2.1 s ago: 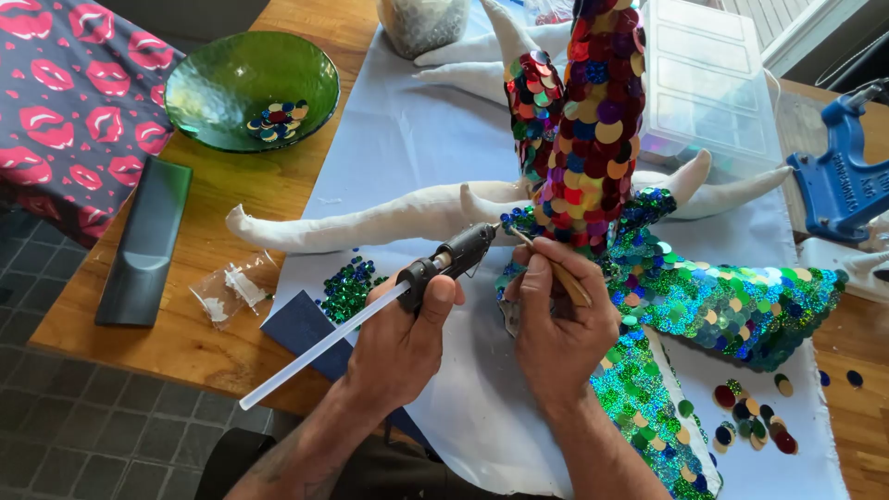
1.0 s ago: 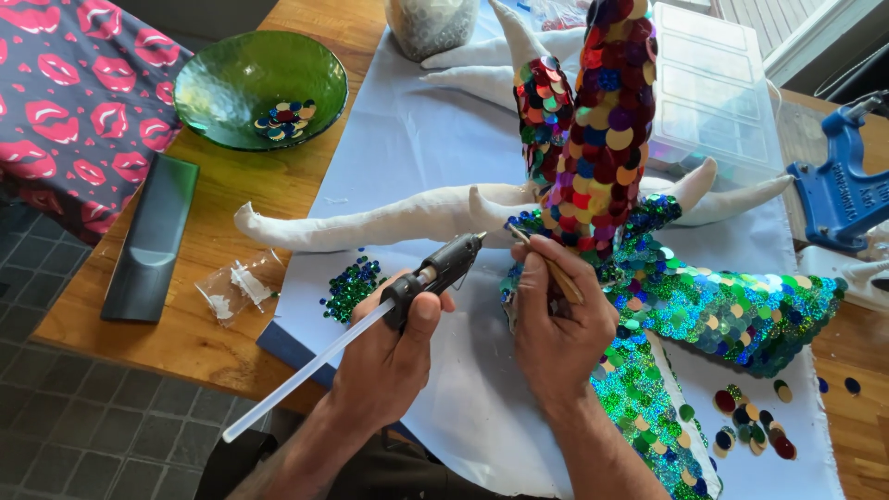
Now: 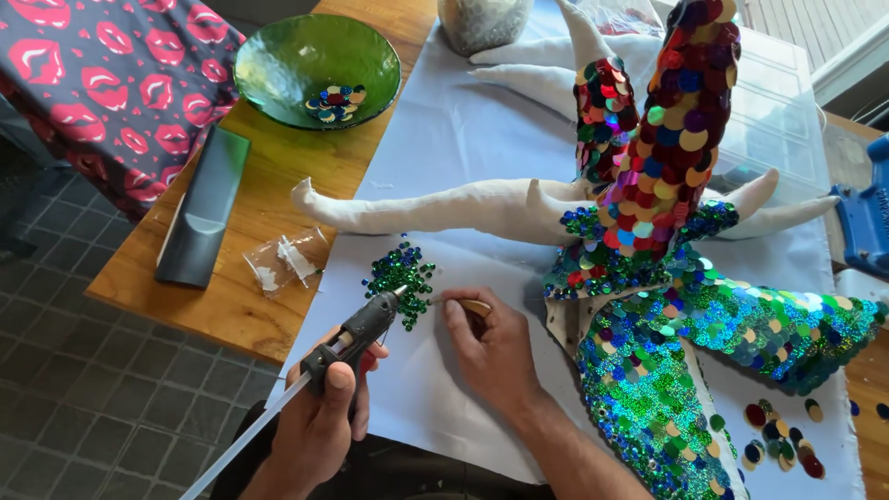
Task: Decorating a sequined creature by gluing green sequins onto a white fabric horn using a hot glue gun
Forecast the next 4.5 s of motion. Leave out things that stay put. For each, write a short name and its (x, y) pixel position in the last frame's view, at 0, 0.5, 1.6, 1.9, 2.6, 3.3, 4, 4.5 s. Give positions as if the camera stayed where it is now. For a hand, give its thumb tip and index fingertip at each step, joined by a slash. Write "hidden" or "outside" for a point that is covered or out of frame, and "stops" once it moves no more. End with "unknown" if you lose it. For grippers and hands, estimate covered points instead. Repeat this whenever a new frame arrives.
black hot glue gun: (351, 339) (383, 330) (524, 257) (523, 257) (512, 264) (489, 283) (362, 358) (345, 359)
wooden-handled pick tool: (471, 307) (506, 312) (633, 278) (631, 279) (612, 280) (613, 300) (497, 333) (467, 313)
left hand: (338, 366)/(384, 357) (373, 356)/(413, 352) (520, 264)/(527, 297) (521, 272)/(523, 303) (516, 283)/(520, 301) (492, 299)/(505, 314) (354, 388)/(396, 367) (336, 390)/(386, 370)
right hand: (446, 307)/(440, 299) (486, 309)/(477, 300) (611, 265)/(615, 248) (610, 264)/(615, 247) (589, 263)/(600, 242) (596, 287)/(608, 271) (473, 332)/(470, 327) (443, 313)/(436, 314)

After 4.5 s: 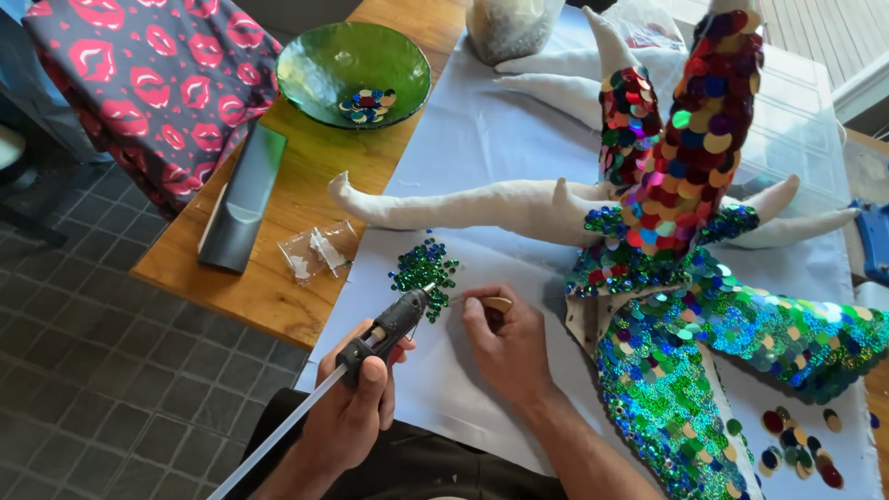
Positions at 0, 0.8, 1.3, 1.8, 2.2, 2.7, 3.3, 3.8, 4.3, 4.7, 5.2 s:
black hot glue gun: (381, 335) (360, 321) (363, 320) (374, 317) (376, 315) (432, 310) (454, 296) (516, 276) (562, 224) stops
wooden-handled pick tool: (492, 303) (487, 300) (484, 299) (478, 268) (479, 273) (583, 295) (559, 309) (652, 326) (693, 247) (681, 238) (677, 237)
left hand: (376, 360)/(416, 350) (348, 344)/(394, 334) (353, 341)/(397, 332) (364, 339)/(405, 329) (366, 337)/(408, 330) (427, 336)/(465, 327) (455, 316)/(482, 317) (522, 300)/(533, 299) (567, 243)/(567, 267) (568, 226)/(560, 270) (568, 223)/(559, 272)
right hand: (468, 302)/(461, 303) (449, 312)/(407, 285) (467, 289)/(459, 263) (461, 266)/(455, 265) (458, 270)/(453, 267) (567, 286)/(558, 277) (538, 300)/(534, 306) (632, 308)/(622, 298) (674, 231)/(668, 219) (662, 220)/(660, 205) (658, 218)/(655, 205)

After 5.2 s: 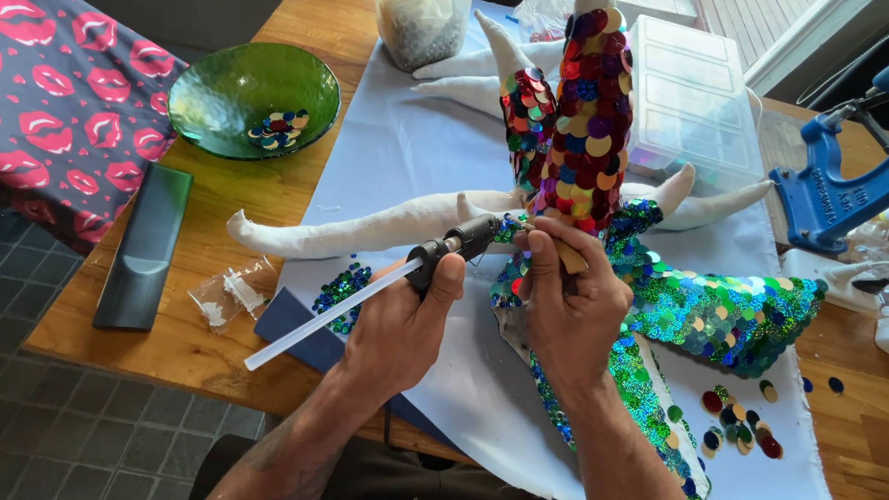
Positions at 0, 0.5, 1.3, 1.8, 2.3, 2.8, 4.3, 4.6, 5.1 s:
black hot glue gun: (451, 249) (433, 253) (280, 369) (275, 369) (341, 323) (432, 258) (418, 268) (401, 312) (296, 361)
wooden-handled pick tool: (564, 251) (557, 255) (459, 344) (425, 341) (495, 334) (558, 256) (549, 259) (515, 297) (444, 344)
left hand: (449, 252)/(456, 299) (421, 258)/(443, 296) (255, 403)/(329, 377) (248, 402)/(323, 381) (322, 352)/(381, 341) (423, 270)/(449, 298) (413, 288)/(439, 305) (389, 335)/(422, 346) (282, 383)/(336, 384)
right hand: (543, 235)/(540, 221) (538, 236)/(533, 222) (440, 343)/(434, 334) (404, 343)/(399, 331) (472, 326)/(464, 314) (536, 244)/(531, 226) (521, 246)/(518, 229) (490, 293)/(479, 275) (421, 350)/(417, 344)

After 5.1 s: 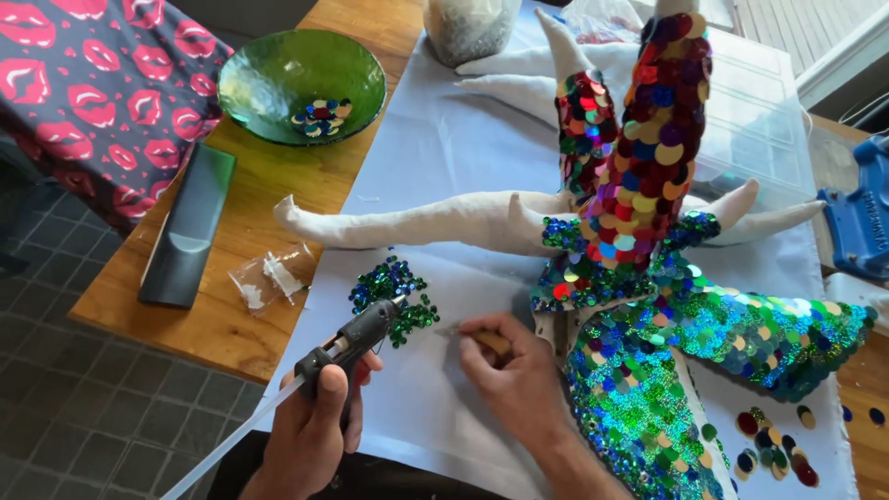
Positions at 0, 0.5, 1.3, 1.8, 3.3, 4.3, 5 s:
black hot glue gun: (346, 344) (346, 353) (426, 294) (496, 254) (472, 272) (372, 349) (374, 371)
wooden-handled pick tool: (486, 339) (476, 324) (636, 306) (637, 261) (636, 280) hidden (631, 284)
left hand: (336, 365)/(381, 371) (333, 376)/(382, 379) (422, 312)/(456, 324) (485, 261)/(505, 295) (470, 290)/(487, 309) (367, 368)/(408, 368) (362, 391)/(407, 387)
right hand: (463, 343)/(459, 337) (456, 321)/(451, 318) (612, 291)/(597, 285) (615, 245)/(603, 231) (612, 267)/(613, 248) outside (612, 271)/(635, 263)

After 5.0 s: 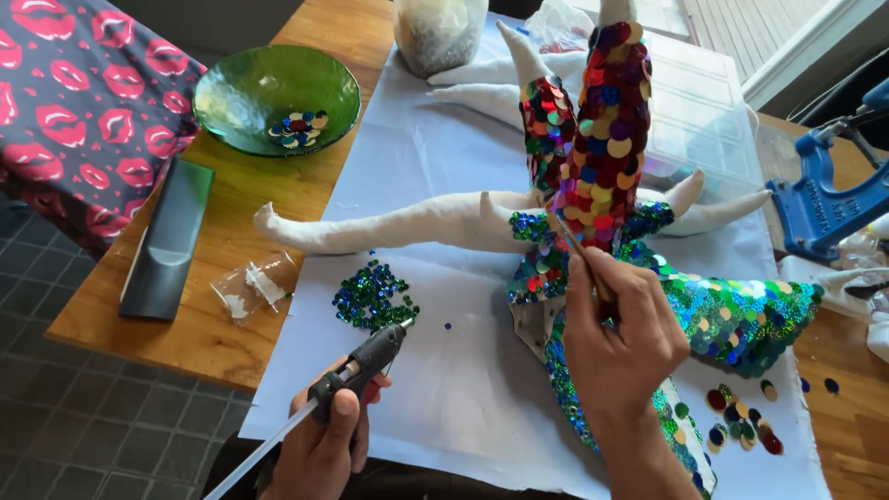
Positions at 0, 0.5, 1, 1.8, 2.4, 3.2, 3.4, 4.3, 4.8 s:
black hot glue gun: (357, 371) (356, 369) (340, 359) (291, 352) (363, 381) (394, 375) (396, 374) (508, 305) (502, 289)
wooden-handled pick tool: (590, 272) (578, 271) (545, 321) (501, 388) (489, 337) (503, 339) (488, 352) (603, 363) (597, 329)
small blue sequin: (447, 325) (447, 325) (447, 325) (447, 325) (447, 325) (458, 349) (460, 348) hidden hidden
left hand: (345, 390)/(391, 386) (343, 387)/(389, 385) (327, 376)/(378, 373) (284, 378)/(330, 357) (358, 401)/(395, 395) (390, 396)/(415, 394) (393, 394)/(416, 395) (515, 322)/(518, 332) (506, 307)/(513, 316)
right hand: (573, 262)/(592, 253) (556, 256)/(575, 244) (621, 491)/(633, 479) (487, 378)/(478, 390) (471, 335)/(469, 329) (488, 338)/(485, 338) (478, 356)/(472, 343) (588, 352)/(601, 347) (584, 319)/(598, 311)

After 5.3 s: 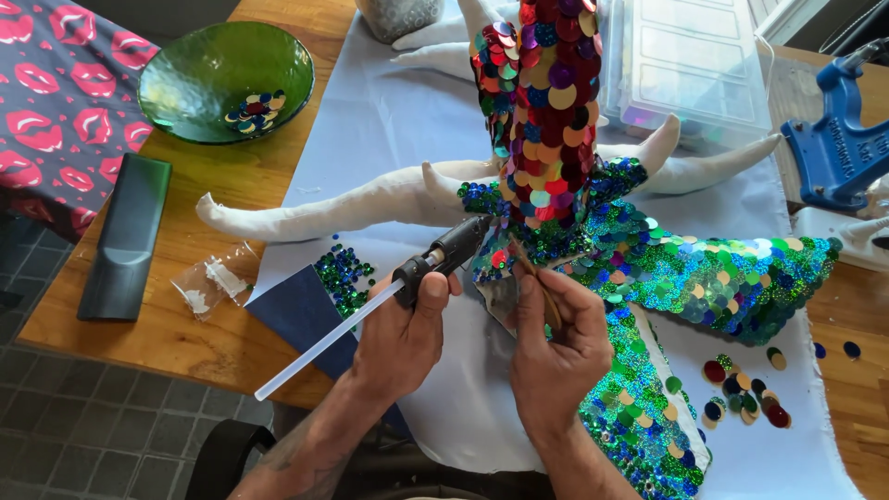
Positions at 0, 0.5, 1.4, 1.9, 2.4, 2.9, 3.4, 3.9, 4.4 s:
black hot glue gun: (439, 258) (437, 257) (411, 280) (384, 298) (356, 343) (246, 356) (253, 355) (263, 349) (410, 287)
wooden-handled pick tool: (545, 299) (534, 296) (522, 288) (517, 294) (508, 311) (432, 332) (407, 304) (438, 307) (540, 314)
left hand: (440, 278)/(461, 292) (433, 277)/(453, 296) (408, 301)/(434, 312) (375, 326)/(417, 330) (346, 371)/(390, 367) (227, 394)/(295, 361) (236, 381)/(301, 357) (242, 383)/(314, 361) (407, 309)/(435, 312)
right hand: (528, 288)/(542, 276) (516, 276)/(529, 268) (501, 263)/(518, 253) (497, 268)/(512, 259) (479, 285)/(490, 276) (398, 337)/(400, 332) (384, 301)/(389, 312) (419, 301)/(414, 312) (514, 298)/(524, 292)

